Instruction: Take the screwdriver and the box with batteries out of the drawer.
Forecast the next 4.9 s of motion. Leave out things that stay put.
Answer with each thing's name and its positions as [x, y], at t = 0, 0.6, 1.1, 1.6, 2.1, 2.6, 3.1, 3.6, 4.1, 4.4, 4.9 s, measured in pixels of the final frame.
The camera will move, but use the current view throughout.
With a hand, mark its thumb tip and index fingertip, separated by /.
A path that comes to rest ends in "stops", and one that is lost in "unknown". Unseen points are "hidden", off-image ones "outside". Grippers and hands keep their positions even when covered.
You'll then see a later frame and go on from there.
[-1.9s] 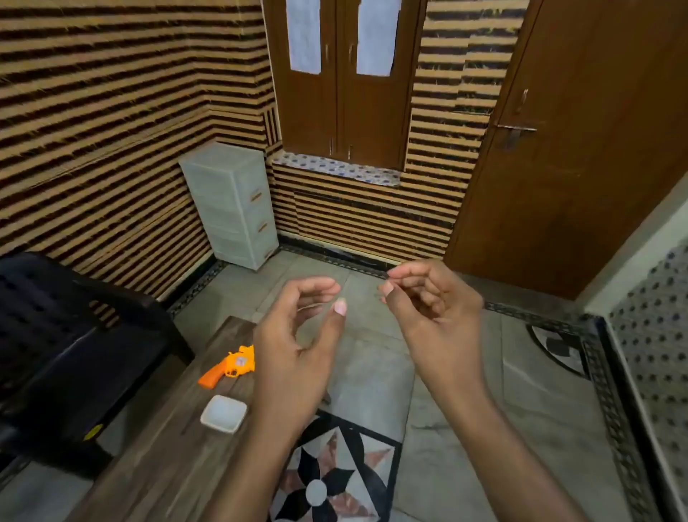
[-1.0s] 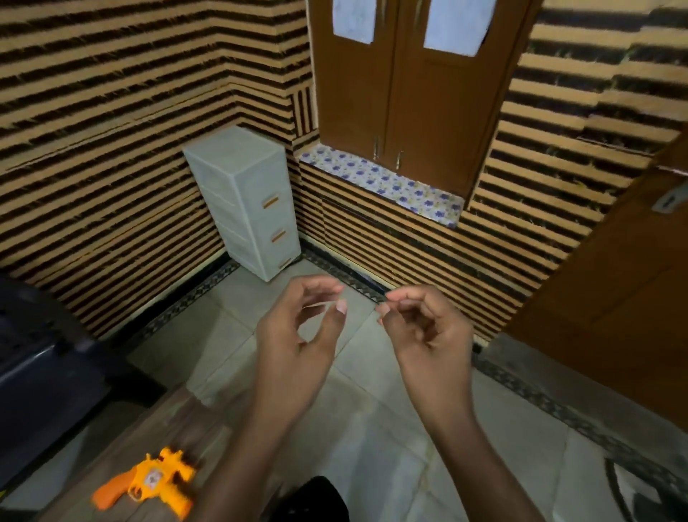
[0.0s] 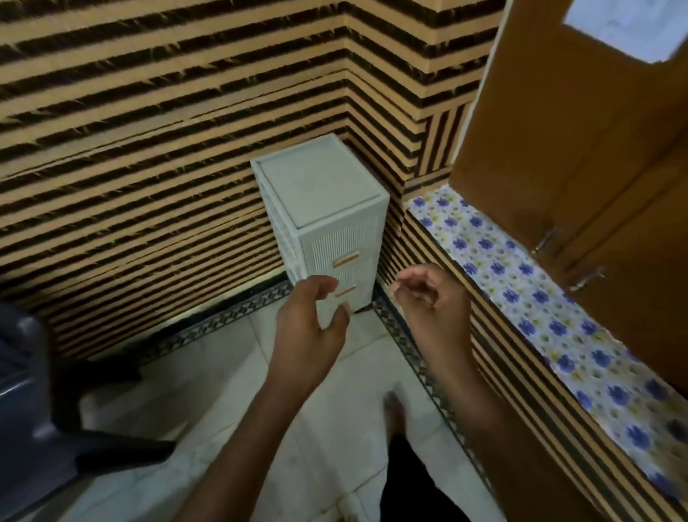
yellow screwdriver: hidden hidden hidden hidden hidden hidden hidden hidden hidden [339, 273] [362, 258]
blue box with batteries: hidden hidden hidden hidden hidden hidden hidden hidden [360, 254] [369, 261] [387, 251]
ribbed white drawer flap with orange handle: [344, 243] [344, 243] [346, 251] [360, 255] [358, 239] [348, 234] stops
left hand: [343, 306]/[336, 283] [322, 244]/[313, 210] [315, 253]/[310, 221] [314, 249]/[313, 213] [318, 252]/[311, 219] [314, 256]/[311, 221] [344, 275]/[339, 261] [335, 266]/[324, 261] [349, 340]/[334, 335] [351, 300]/[344, 298] [368, 265]/[367, 265]
right hand: [395, 287]/[396, 277] [355, 262]/[355, 255] [349, 276]/[344, 261] [381, 296]/[372, 284] [374, 265]/[367, 255] [346, 230]/[358, 229] [377, 263]/[381, 258] [363, 245]/[369, 249] [364, 249]/[363, 250] [374, 266]/[374, 269] [397, 256]/[399, 259]

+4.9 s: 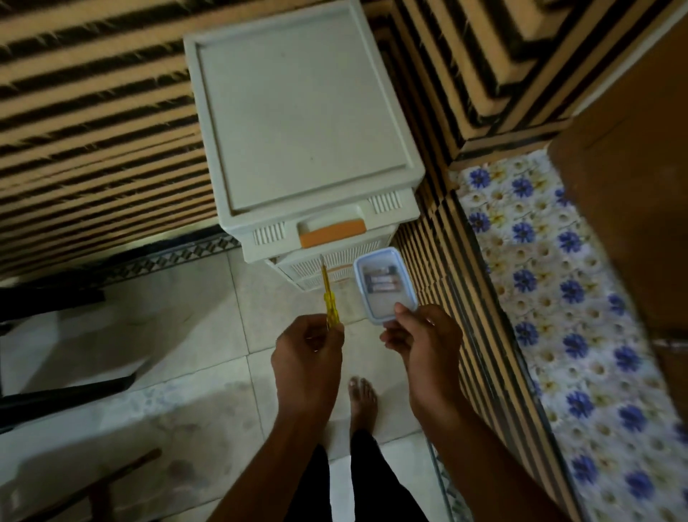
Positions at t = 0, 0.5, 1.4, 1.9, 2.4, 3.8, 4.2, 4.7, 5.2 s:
yellow screwdriver: [330, 301] [278, 161] stops
blue box with batteries: [385, 284] [343, 151] [339, 140] stops
ribbed white drawer flap with orange handle: [330, 225] [330, 225] [326, 232] [349, 254] [346, 257] [347, 228] [351, 228] [339, 236] [339, 236]
left hand: [335, 323]/[334, 321] [286, 177]/[281, 181] [279, 198]/[259, 173] [262, 231]/[262, 196] [258, 249]/[256, 190] [251, 229]/[248, 191] [251, 227]/[248, 191] [256, 229]/[247, 191] [269, 234]/[253, 192]
right hand: [396, 311]/[397, 320] [346, 170]/[344, 178] [342, 220]/[337, 211] [366, 299]/[353, 290] [348, 330]/[349, 314] [322, 291]/[324, 262] [288, 264]/[300, 263] [291, 265]/[303, 261] [320, 255]/[327, 249]

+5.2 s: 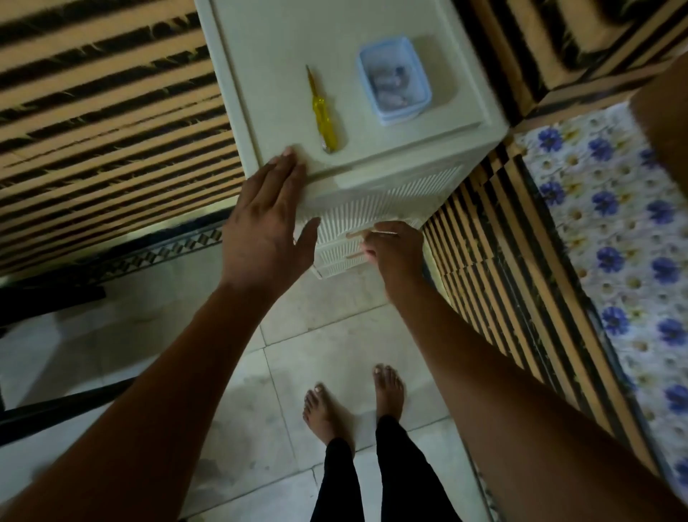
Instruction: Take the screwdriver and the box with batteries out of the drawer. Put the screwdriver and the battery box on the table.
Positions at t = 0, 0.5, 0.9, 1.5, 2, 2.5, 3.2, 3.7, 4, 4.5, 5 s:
yellow screwdriver: [321, 112] [318, 107] [303, 123] outside hidden hidden outside outside outside outside outside
blue box with batteries: [393, 79] [393, 79] [387, 91] [168, 423] hidden hidden outside outside outside outside outside
left hand: [315, 215]/[294, 160] [348, 117]/[309, 116] [310, 137]/[309, 142] outside unknown
right hand: [363, 238]/[371, 230] [427, 87]/[445, 91] [406, 90]/[420, 111] [193, 496]/outside unknown

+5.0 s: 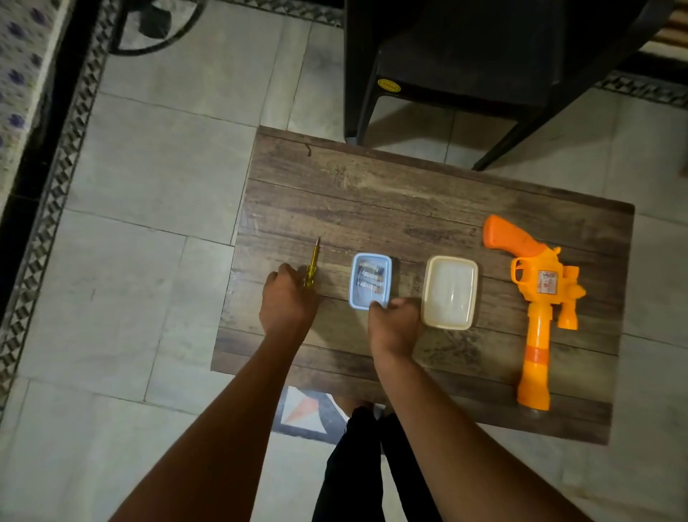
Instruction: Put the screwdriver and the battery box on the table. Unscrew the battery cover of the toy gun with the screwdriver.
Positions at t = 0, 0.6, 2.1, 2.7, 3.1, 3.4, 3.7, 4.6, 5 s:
left hand: [313, 278]/[299, 280] [476, 376]/[467, 364] unknown
right hand: [375, 304]/[381, 304] [589, 402]/[612, 394] unknown

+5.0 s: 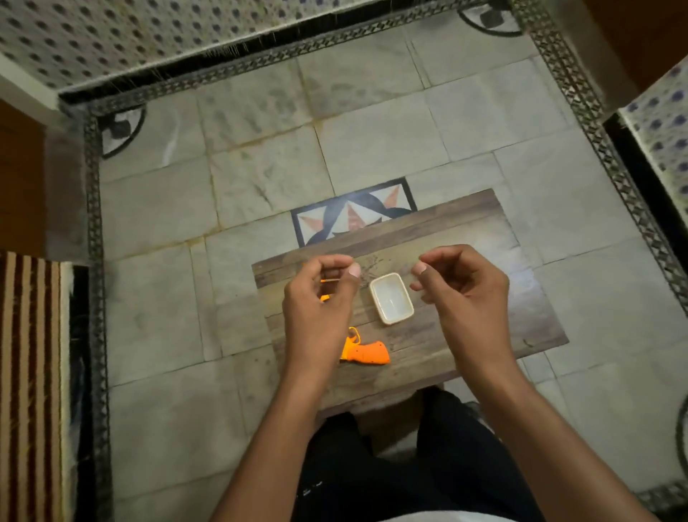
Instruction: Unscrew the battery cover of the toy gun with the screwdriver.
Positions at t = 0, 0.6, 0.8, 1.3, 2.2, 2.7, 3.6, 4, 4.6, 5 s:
yellow screwdriver: [471, 269] [471, 269] [471, 269] [471, 269] [471, 269] [474, 263] [392, 335] [379, 333] [377, 328] [379, 339]
orange toy gun: [350, 344] [350, 344] [350, 344] [350, 344] [350, 344] [350, 344] [338, 342] [334, 333] [335, 334] [330, 328]
left hand: [354, 265]/[354, 261] [391, 249]/[390, 245] [388, 255]/[387, 252] [397, 290]/[398, 288] [442, 368]/[441, 347] [442, 372]/[440, 349] [348, 362]/[329, 361] [357, 339]/[323, 351] [359, 346]/[350, 346] [359, 346]/[339, 339]
right hand: [420, 262]/[423, 261] [415, 243]/[415, 242] [410, 249]/[410, 248] [429, 282]/[431, 280] [491, 312]/[486, 306] [476, 276]/[480, 270] [392, 346]/[395, 344] [376, 343]/[380, 341] [376, 339]/[376, 335] [373, 354]/[378, 337]

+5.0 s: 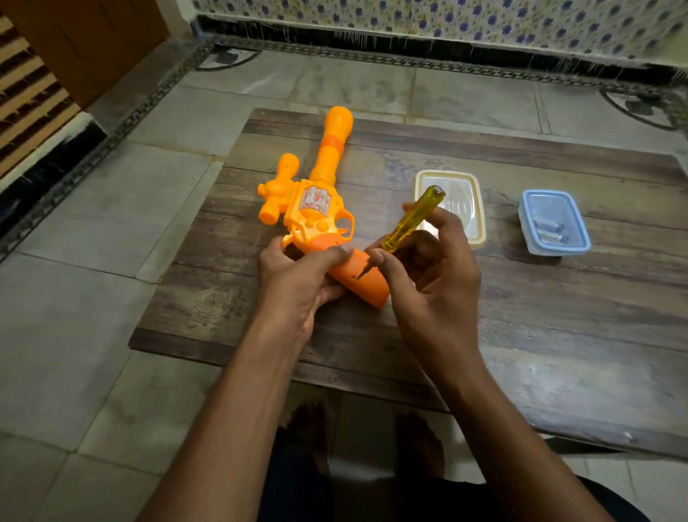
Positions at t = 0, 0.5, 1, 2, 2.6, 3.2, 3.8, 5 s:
yellow screwdriver: [403, 229] [404, 236] [393, 239] [382, 240] [381, 236] [382, 243] stops
left hand: [352, 248]/[320, 232] [352, 250]/[338, 248] [349, 252]/[338, 246] stops
right hand: [378, 251]/[406, 215] [379, 252]/[408, 233] [375, 263]/[398, 197] [380, 238]/[378, 215] [380, 230]/[378, 203] [397, 225]/[387, 194] [389, 224]/[387, 198] [391, 224]/[390, 196]

